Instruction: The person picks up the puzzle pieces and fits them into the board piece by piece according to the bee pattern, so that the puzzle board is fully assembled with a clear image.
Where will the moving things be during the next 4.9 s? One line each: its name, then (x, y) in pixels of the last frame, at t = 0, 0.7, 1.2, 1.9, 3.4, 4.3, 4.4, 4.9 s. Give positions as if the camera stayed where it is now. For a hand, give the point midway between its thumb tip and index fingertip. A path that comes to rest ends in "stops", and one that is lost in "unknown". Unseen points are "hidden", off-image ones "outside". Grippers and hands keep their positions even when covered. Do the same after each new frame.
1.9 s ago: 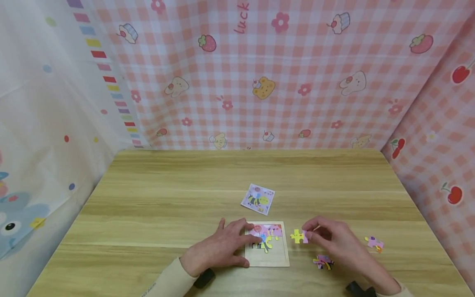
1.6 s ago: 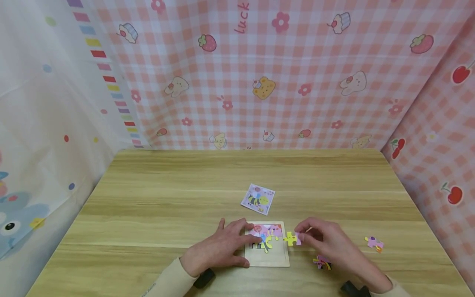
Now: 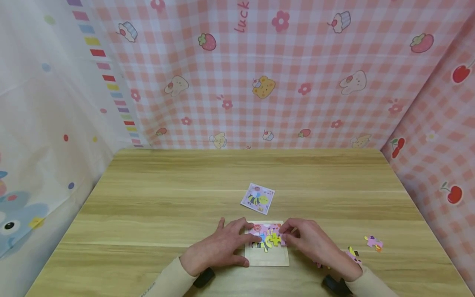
left hand: (254, 247) (254, 247) (254, 247) (254, 247) (250, 239) stops
right hand: (279, 231) (277, 234) (277, 234) (281, 239) (275, 248) (285, 230) (287, 228) (300, 223)

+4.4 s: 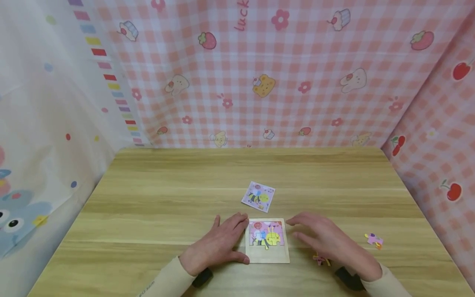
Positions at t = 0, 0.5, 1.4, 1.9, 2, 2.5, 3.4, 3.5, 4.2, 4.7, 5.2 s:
pink corner puzzle piece with bee tail: (353, 252) (353, 252) (353, 252) (353, 252) (353, 252) (352, 253) (347, 240) (342, 237) (304, 228) (283, 231) (265, 237)
right hand: (287, 226) (300, 221) (336, 220) (345, 231) (345, 235) (341, 248) (338, 237) (335, 234) (301, 224) (281, 227) (263, 232)

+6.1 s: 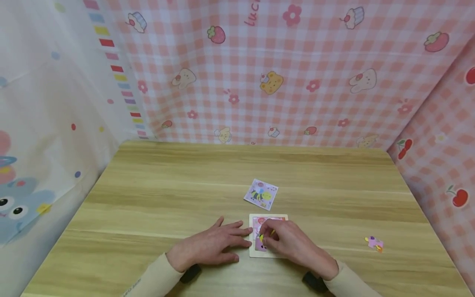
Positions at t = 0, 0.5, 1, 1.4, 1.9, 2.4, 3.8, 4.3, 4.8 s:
right hand: (261, 233) (259, 234) (258, 235) (259, 236) (260, 235) (260, 236) (261, 237) (262, 234) (278, 222)

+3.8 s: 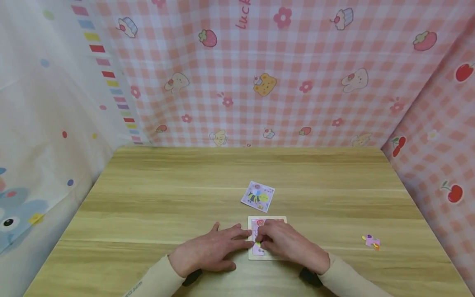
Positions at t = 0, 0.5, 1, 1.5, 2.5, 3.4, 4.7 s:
pink edge puzzle piece with bee stripes: hidden hidden (323, 260) (323, 260) (323, 258) (320, 246) (295, 222)
left hand: (244, 250) (245, 252) (246, 252) (247, 251) (252, 235) stops
right hand: (258, 240) (259, 237) (275, 224) (301, 225) (315, 249) (311, 238) (290, 215)

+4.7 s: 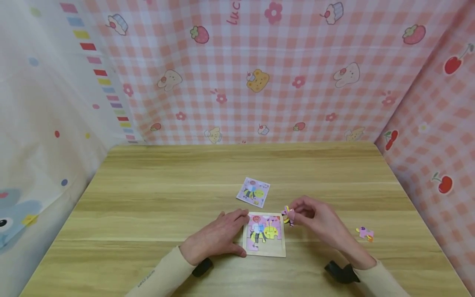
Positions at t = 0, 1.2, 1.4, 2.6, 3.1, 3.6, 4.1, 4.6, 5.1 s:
pink edge puzzle piece with bee stripes: (289, 216) (273, 230) (271, 234) (263, 240) (264, 242) stops
right hand: (284, 209) (272, 226) (269, 230) (262, 236) (263, 237) (268, 249) (264, 255) (264, 252) (274, 240)

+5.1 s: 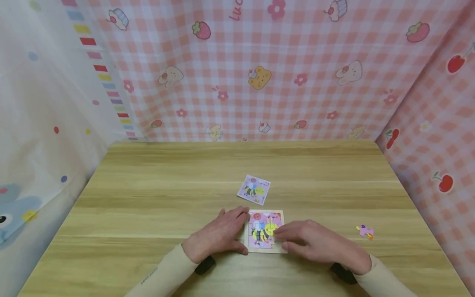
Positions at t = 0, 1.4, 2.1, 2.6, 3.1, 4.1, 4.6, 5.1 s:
pink corner puzzle piece with honey pot: (366, 232) (366, 232) (366, 231) (367, 232) (353, 230) (320, 227) (304, 229) (292, 235)
right hand: (274, 238) (348, 212) (357, 226) (356, 226) (347, 223) (315, 222) (300, 225) (290, 230)

